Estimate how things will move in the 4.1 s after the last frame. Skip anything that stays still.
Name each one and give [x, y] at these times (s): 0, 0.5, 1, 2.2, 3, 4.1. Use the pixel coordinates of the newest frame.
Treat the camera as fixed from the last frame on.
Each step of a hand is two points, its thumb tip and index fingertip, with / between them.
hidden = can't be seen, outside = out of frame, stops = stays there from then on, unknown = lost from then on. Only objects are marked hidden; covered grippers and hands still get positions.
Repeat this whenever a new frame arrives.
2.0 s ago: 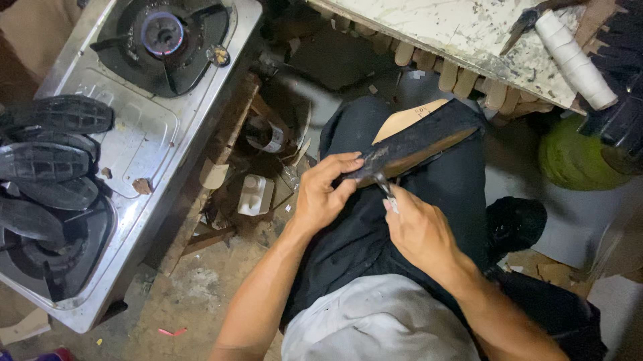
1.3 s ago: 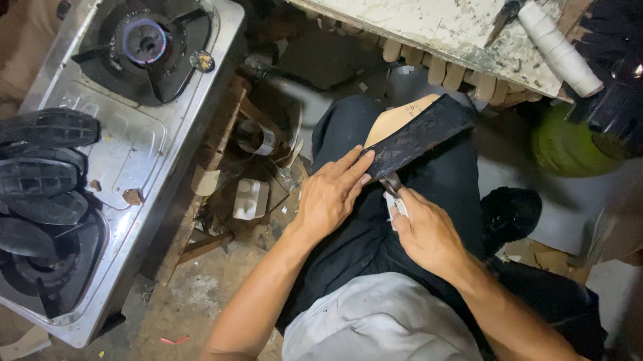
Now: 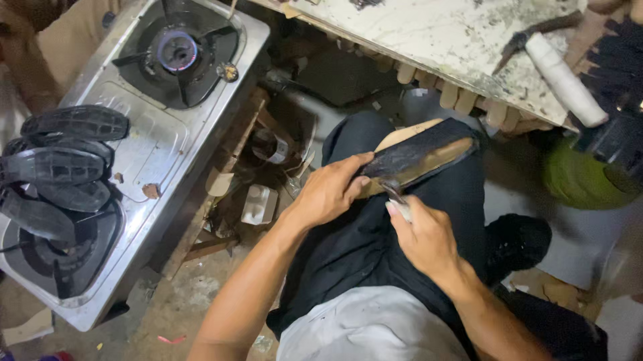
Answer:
wooden shoe last with black upper: [412, 157] [413, 155] [426, 212] [395, 197] [428, 207] [425, 211]
metal pincers with white-wrapped handles: [398, 201] [385, 194] [501, 197] [462, 226] [460, 199] [461, 202]
left hand: [366, 180]/[369, 154] [356, 187]/[367, 151] [356, 218]/[371, 191] [403, 175]/[375, 140] [440, 201]/[437, 151] [447, 177]/[451, 150]
right hand: [390, 207]/[398, 205] [383, 207]/[390, 203] [523, 192]/[493, 199] [453, 233]/[446, 229] [482, 225]/[472, 183] [461, 220]/[471, 185]

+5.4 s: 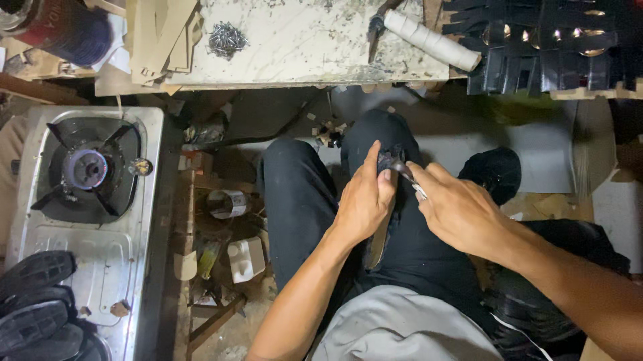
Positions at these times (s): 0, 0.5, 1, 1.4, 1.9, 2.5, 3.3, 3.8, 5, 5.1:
wooden shoe last with black upper: [383, 213] [379, 215] [380, 218] [370, 220] [358, 217] [354, 222] [390, 222] [376, 219] [313, 201] [317, 202]
metal pincers with white-wrapped handles: [412, 183] [402, 193] [399, 198] [387, 209] [464, 236] [399, 216] [439, 224] [412, 219] [339, 212] [354, 212]
left hand: [386, 176]/[374, 142] [376, 167]/[375, 146] [376, 173]/[379, 156] [365, 177]/[363, 165] [323, 167]/[350, 161] [320, 173]/[345, 160] [381, 217]/[383, 188] [367, 216]/[374, 189] [295, 194]/[302, 170] [303, 199]/[302, 171]
right hand: [420, 204]/[413, 170] [405, 205]/[401, 172] [405, 219]/[407, 181] [397, 229]/[392, 193] [432, 223]/[422, 193] [387, 222]/[383, 207] [442, 236]/[438, 235] [416, 229]/[402, 198] [350, 217]/[331, 183] [358, 223]/[343, 190]

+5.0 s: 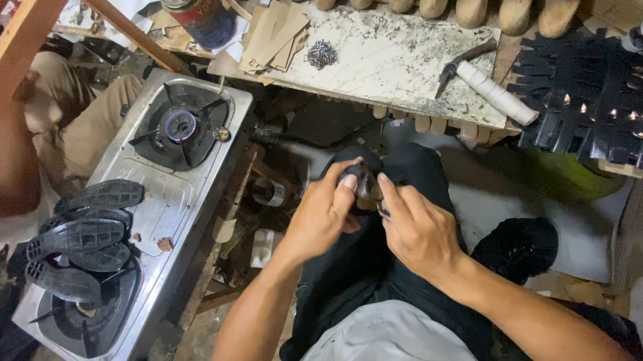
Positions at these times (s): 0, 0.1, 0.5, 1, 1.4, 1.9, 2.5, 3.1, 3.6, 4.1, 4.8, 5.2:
wooden shoe last with black upper: [363, 191] [365, 193] [385, 193] [377, 197] [386, 196] [383, 200] [377, 200] [378, 202] [380, 202] [377, 202] stops
metal pincers with white-wrapped handles: [382, 207] [394, 212] [428, 213] [400, 223] [416, 222] [409, 239] [392, 257] [387, 261] [396, 264] [392, 287] [387, 269] [379, 257]
left hand: [351, 178]/[359, 165] [356, 186]/[359, 166] [393, 203]/[383, 171] [372, 192]/[371, 164] [384, 210]/[388, 170] [377, 218]/[376, 189] [370, 229]/[372, 203] [368, 234]/[372, 208] [373, 241]/[376, 214] [362, 247]/[367, 218] [356, 243]/[362, 218] [352, 238]/[355, 209]
right hand: [389, 216]/[383, 179] [394, 222]/[389, 190] [450, 240]/[423, 194] [401, 233]/[399, 193] [420, 237]/[415, 194] [410, 263]/[401, 218] [391, 274]/[388, 236] [390, 271]/[390, 235] [397, 280]/[399, 244] [385, 285]/[373, 290] [378, 275]/[388, 279] [370, 263]/[379, 277]

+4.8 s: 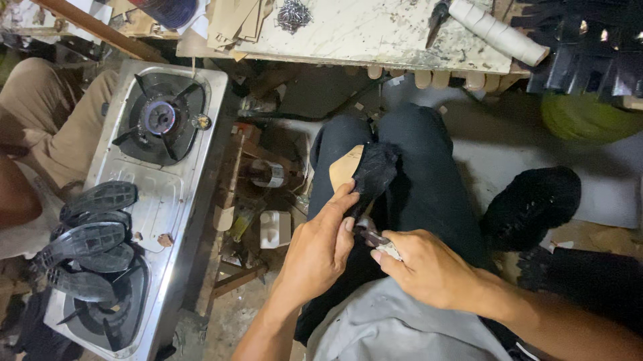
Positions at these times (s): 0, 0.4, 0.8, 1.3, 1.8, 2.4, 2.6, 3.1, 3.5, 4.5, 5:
wooden shoe last with black upper: [362, 178] [362, 178] [357, 186] [361, 179] [342, 180] [343, 206] [344, 204] [364, 180] [382, 190] stops
metal pincers with white-wrapped handles: [384, 246] [376, 234] [432, 248] [395, 250] [394, 177] [342, 7] [376, 3] [385, 16] stops
hammer with white-wrapped handle: [487, 27] [487, 27] [487, 27] [487, 27] [487, 27] [487, 27] [487, 27] [477, 25] [464, 163] [523, 169] [543, 140]
left hand: [347, 224]/[351, 197] [342, 219]/[342, 188] [333, 214]/[337, 183] [345, 227]/[347, 194] [303, 192]/[318, 170] [293, 190]/[298, 177] [294, 186]/[302, 180] [353, 121]/[354, 123] [393, 127]/[394, 130] [397, 126]/[408, 127] [377, 106]/[406, 120]
right hand: [374, 254]/[387, 256] [367, 241]/[379, 254] [403, 244]/[387, 229] [391, 260]/[388, 260] [392, 190]/[392, 179] [356, 23]/[354, 15] [371, 17]/outside [472, 35]/[475, 17] [457, 158]/[456, 150] [501, 183]/[485, 160] [496, 162]/[485, 160]

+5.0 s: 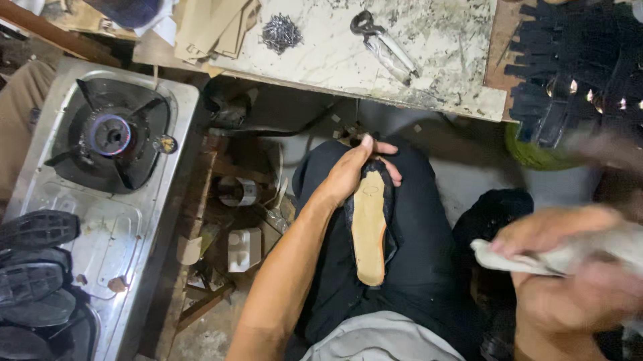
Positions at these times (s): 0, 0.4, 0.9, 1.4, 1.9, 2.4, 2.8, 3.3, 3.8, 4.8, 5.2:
wooden shoe last with black upper: [370, 221] [372, 224] [371, 224] [371, 227] [374, 228] [374, 226] [369, 231] [374, 242] [360, 257] [401, 267] [408, 253]
hammer with white-wrapped handle: [583, 246] [559, 200] [441, 201] [407, 192] [424, 203] [468, 148] [471, 87] [477, 90] stops
left hand: [367, 136]/[394, 151] [362, 137]/[394, 148] [362, 134]/[394, 143] [347, 130]/[391, 134] [344, 131]/[388, 127] [356, 132]/[390, 131] [352, 166]/[372, 161] [271, 172]/[304, 146] [294, 185]/[332, 195] [390, 266]/[391, 219] [399, 293]/[385, 227]
right hand: [514, 241]/[497, 230] [501, 220]/[477, 211] [429, 216]/[425, 197] [404, 215]/[411, 205] [421, 230]/[431, 202] [450, 166]/[469, 153] [463, 106]/[478, 77] [410, 263]/[395, 227] [388, 321]/[398, 277] [417, 245]/[421, 196] [435, 232]/[433, 184]

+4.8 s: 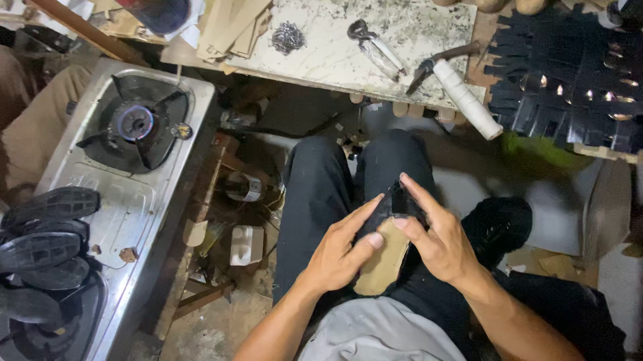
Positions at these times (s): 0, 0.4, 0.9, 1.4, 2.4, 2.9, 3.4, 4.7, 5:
wooden shoe last with black upper: [387, 241] [396, 231] [359, 158] [369, 164] [371, 164] [375, 163] [377, 162] [366, 168] [368, 166]
metal pincers with white-wrapped handles: [376, 49] [376, 49] [376, 49] [381, 30] [387, 200] [402, 197] [387, 178] [366, 210] [370, 209]
left hand: [376, 236]/[379, 198] [385, 268]/[375, 208] [337, 186]/[336, 147] [352, 190]/[355, 151] [352, 199]/[359, 163] [367, 173]/[366, 148] [358, 174]/[359, 147] [338, 192]/[343, 170] [343, 186]/[339, 162]
right hand: [401, 220]/[407, 178] [419, 208]/[419, 169] [377, 82]/[382, 53] [384, 40]/[385, 21] [393, 214]/[388, 195] [400, 211]/[398, 196] [389, 193]/[398, 190] [366, 221]/[364, 212] [375, 219]/[379, 216]

